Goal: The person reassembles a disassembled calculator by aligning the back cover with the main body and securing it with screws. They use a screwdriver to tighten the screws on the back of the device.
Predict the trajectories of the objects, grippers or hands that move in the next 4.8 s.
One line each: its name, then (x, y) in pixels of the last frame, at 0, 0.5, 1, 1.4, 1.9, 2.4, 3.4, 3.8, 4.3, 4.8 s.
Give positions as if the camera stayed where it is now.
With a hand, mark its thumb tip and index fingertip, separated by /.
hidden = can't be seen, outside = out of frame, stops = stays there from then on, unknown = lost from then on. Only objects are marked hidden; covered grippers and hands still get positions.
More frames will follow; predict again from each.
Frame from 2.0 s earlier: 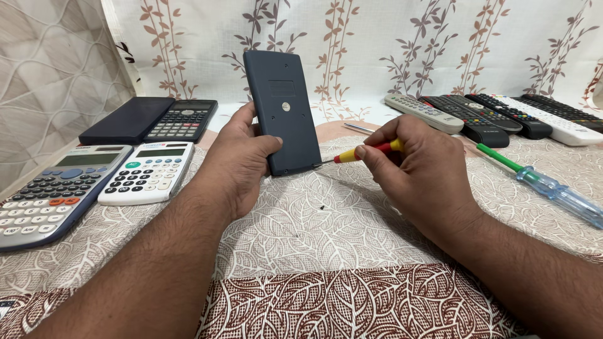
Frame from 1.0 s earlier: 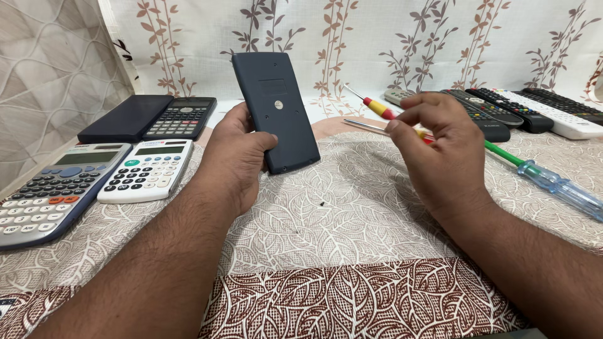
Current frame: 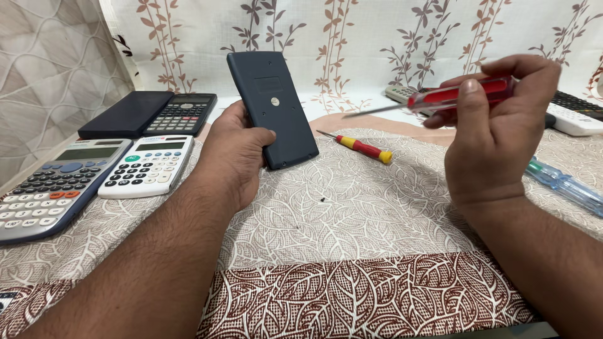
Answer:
screwdriver with translucent red handle: (433, 101) (403, 124) (405, 118) (396, 113) (399, 120) (397, 124) (392, 121) (395, 118) stops
left hand: (270, 133)/(266, 105) (271, 132)/(268, 106) (270, 131)/(264, 105) (269, 131)/(254, 100) (271, 131)/(253, 96) (271, 132)/(253, 96) (270, 130)/(253, 96) (271, 129)/(256, 94) (272, 127)/(260, 92) (275, 126)/(265, 91)
right hand: (471, 81)/(487, 72) (450, 98)/(459, 73) (450, 95)/(463, 76) (419, 101)/(437, 72) (421, 97)/(432, 88) (415, 97)/(441, 90) (421, 111)/(433, 78) (429, 110)/(450, 67) (422, 121)/(442, 65) (416, 131)/(431, 71)

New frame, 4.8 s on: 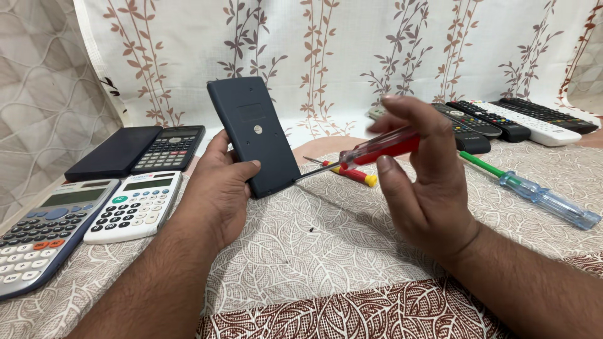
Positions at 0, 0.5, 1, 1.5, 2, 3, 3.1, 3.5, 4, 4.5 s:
dark blue-grey calculator with round sticker: (254, 137) (254, 136) (252, 140) (258, 138) (266, 145) (261, 149) stops
screwdriver with translucent red handle: (363, 154) (364, 151) (393, 127) (379, 156) (377, 166) stops
left hand: (258, 162)/(247, 127) (258, 159)/(242, 129) (254, 162)/(245, 134) (259, 164)/(248, 129) (265, 165)/(263, 138) (264, 161)/(264, 148) stops
right hand: (391, 162)/(396, 109) (385, 161)/(401, 99) (406, 119)/(436, 101) (380, 152)/(388, 141) (315, 241)/(311, 229) (299, 187)/(293, 179) (297, 189)/(296, 185) (287, 188)/(289, 184) (287, 192)/(294, 189) (289, 193)/(290, 188)

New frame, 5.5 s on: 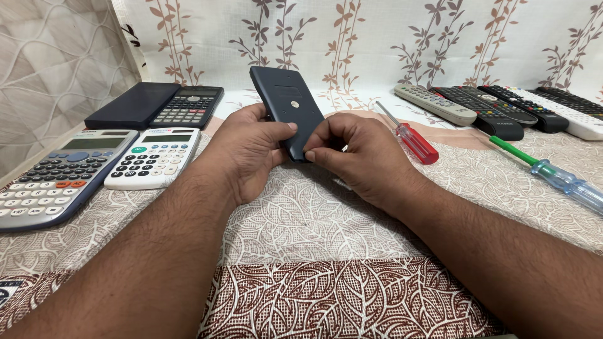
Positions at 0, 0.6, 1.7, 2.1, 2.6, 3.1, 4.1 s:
dark blue-grey calculator with round sticker: (290, 110) (286, 110) (278, 108) (281, 111) (282, 112) (282, 113) (286, 107)
small red and yellow screwdriver: hidden hidden (384, 122) (365, 132) (356, 139) (358, 138) (353, 148)
left hand: (293, 123)/(292, 112) (290, 120)/(294, 108) (280, 121)/(270, 102) (280, 127)/(276, 108) (282, 126)/(278, 110) (282, 127)/(278, 114) (287, 127)/(277, 102)
right hand: (308, 156)/(311, 153) (307, 155)/(312, 151) (399, 117)/(400, 107) (373, 134)/(381, 117) (362, 141)/(368, 124) (369, 139)/(374, 123) (354, 149)/(368, 140)

